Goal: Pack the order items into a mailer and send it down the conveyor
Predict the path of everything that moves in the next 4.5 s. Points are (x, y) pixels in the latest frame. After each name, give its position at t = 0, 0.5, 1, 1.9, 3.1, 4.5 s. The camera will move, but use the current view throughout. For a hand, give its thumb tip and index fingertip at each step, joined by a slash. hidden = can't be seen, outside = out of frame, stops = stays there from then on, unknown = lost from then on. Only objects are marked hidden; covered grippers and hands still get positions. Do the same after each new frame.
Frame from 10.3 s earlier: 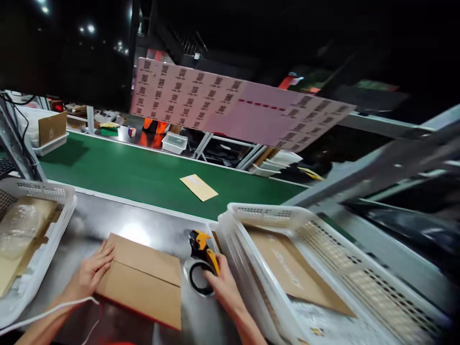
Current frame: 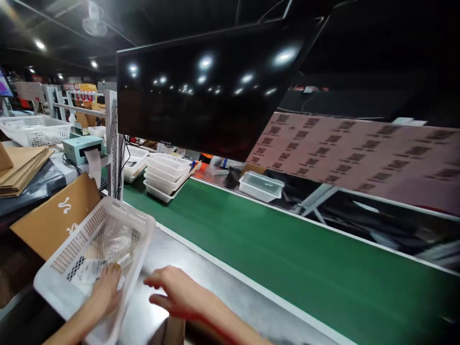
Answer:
small white bottle: hidden (117, 253) (182, 277) hidden outside hidden
clear bubble wrap pouch: (115, 241) (115, 241) (118, 243) (172, 261) outside hidden
left hand: (115, 288)/(121, 267) (118, 252)/(119, 256) (114, 239)/(115, 241) (170, 277)/(164, 268) outside/(223, 333) unknown

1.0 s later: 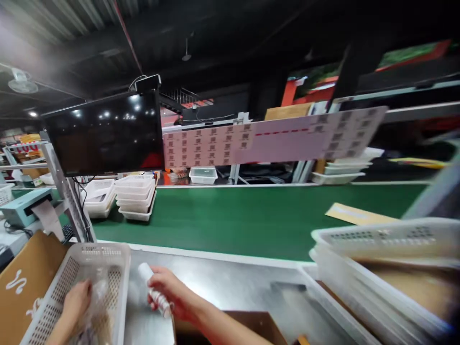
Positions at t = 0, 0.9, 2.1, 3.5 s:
small white bottle: (155, 290) hidden outside hidden
clear bubble wrap pouch: (98, 295) (139, 278) outside hidden
left hand: (92, 292)/(94, 294) (140, 295)/(139, 291) outside/(197, 321) unknown

